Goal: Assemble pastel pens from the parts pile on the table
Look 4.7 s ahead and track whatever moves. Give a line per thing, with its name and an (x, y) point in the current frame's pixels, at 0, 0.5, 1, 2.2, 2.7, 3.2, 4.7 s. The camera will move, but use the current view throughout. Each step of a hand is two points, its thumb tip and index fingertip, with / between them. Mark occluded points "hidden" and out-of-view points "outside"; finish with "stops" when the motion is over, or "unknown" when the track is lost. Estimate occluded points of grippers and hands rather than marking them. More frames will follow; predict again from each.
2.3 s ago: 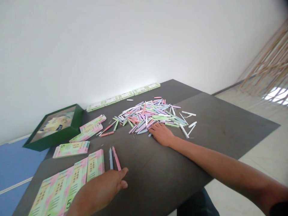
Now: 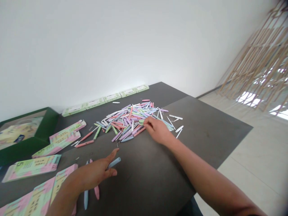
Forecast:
light blue pen barrel: (114, 163) (116, 164) (116, 165) (115, 166) (116, 168) (117, 170) (119, 172)
thin white pen refill: (176, 120) hidden hidden (175, 109) (183, 120) (176, 120) (173, 124)
left hand: (117, 170)/(118, 150) (117, 171)/(119, 150) (117, 173)/(119, 153) (115, 175)/(118, 155) (116, 178)/(121, 160) (115, 180)/(121, 163) (114, 183)/(121, 171)
right hand: (148, 125)/(146, 125) (173, 122)/(177, 122) (170, 123)/(173, 122) (177, 114)/(179, 118) (189, 123)/(189, 123) (180, 122)/(180, 122) (169, 118)/(169, 117)

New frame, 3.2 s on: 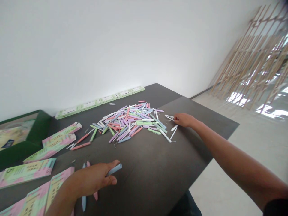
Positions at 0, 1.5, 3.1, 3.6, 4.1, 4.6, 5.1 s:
light blue pen barrel: (115, 170) (117, 172) (120, 173) stops
light blue tapered pen section: hidden hidden (139, 145) (159, 158) (150, 149) (150, 143) (150, 143)
left hand: (114, 180)/(118, 163) (113, 183)/(119, 172) (114, 187)/(119, 178) unknown
right hand: (175, 121)/(176, 122) (165, 118)/(165, 117) (134, 133)/(132, 134) (147, 133)/(145, 132) (137, 134)/(138, 134) (146, 127)/(148, 128) (143, 128)/(145, 127)

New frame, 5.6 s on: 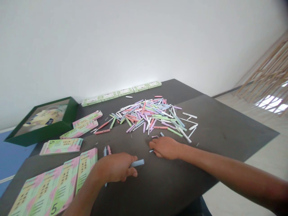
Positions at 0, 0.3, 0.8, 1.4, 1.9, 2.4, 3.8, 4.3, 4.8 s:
light blue pen barrel: (137, 163) (138, 164) (138, 164) (139, 165) (139, 166) (139, 166) (140, 168) stops
left hand: (132, 173)/(134, 175) (134, 173)/(135, 176) (135, 174)/(135, 176) (135, 175)/(135, 176) (135, 176)/(135, 176) (135, 176)/(137, 174) (136, 178)/(138, 171) stops
right hand: (157, 153)/(154, 149) (163, 147)/(160, 146) (161, 145)/(160, 145) (161, 149)/(163, 147) (158, 145)/(159, 144) (157, 146)/(158, 146) (151, 148)/(151, 147) (148, 151)/(145, 149) (148, 153)/(145, 151)

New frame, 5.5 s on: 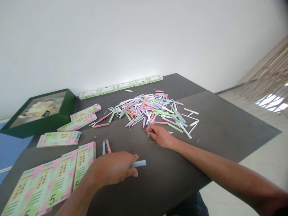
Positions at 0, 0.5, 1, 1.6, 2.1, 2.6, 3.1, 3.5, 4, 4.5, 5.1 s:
light blue pen barrel: (139, 164) (140, 164) (140, 164) (140, 164) (139, 164) (139, 164) (139, 163) (136, 152) stops
small light blue pen plunger: (148, 135) (149, 137) (149, 140) hidden hidden hidden (155, 143) (155, 142) (155, 143) (156, 143) (153, 142)
left hand: (134, 173)/(137, 167) (135, 173)/(137, 168) (134, 174)/(136, 170) (135, 173)/(137, 168) (135, 172)/(137, 164) (135, 173)/(137, 164) (134, 172)/(136, 163) (133, 162)/(134, 153) (134, 162)/(135, 156) (135, 162)/(133, 162) (134, 163)/(132, 164)
right hand: (150, 134)/(148, 134) (148, 136)/(145, 136) (146, 137)/(144, 139) (147, 138)/(146, 139) (148, 139)/(146, 141) (150, 139)/(147, 141) (151, 137)/(149, 139) stops

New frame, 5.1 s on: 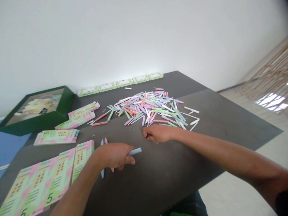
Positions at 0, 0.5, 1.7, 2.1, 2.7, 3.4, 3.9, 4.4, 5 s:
light blue pen barrel: (135, 152) (136, 153) (136, 154) (136, 155) (136, 156) stops
small light blue pen plunger: (153, 141) (151, 139) (147, 139) (147, 140) (149, 142) (148, 142) (145, 128) (144, 124) (146, 128)
left hand: (133, 163)/(131, 163) (133, 164)/(131, 165) (133, 165)/(133, 165) (133, 166)/(133, 166) (133, 166)/(134, 164) (133, 166)/(134, 165) (133, 166)/(133, 168) (134, 168)/(133, 169) (134, 168)/(133, 170)
right hand: (150, 139)/(146, 137) (154, 146)/(155, 139) (150, 141)/(150, 140) (150, 141)/(151, 141) (155, 141)/(153, 142) (151, 142)/(150, 138) (144, 131)/(147, 132) (146, 124)/(143, 122) (144, 125)/(144, 126)

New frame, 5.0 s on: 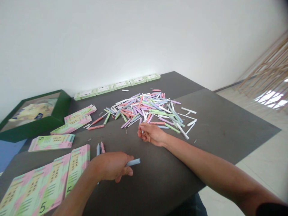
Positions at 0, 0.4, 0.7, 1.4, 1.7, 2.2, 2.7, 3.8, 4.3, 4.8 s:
light blue pen barrel: (133, 162) (134, 163) (134, 164) (134, 165) (134, 165) (134, 166) (134, 167) (135, 169) stops
left hand: (130, 173)/(130, 175) (130, 174)/(130, 175) (130, 174)/(132, 174) (130, 175)/(132, 174) (130, 175)/(133, 172) (131, 175)/(132, 173) (130, 175)/(134, 172) stops

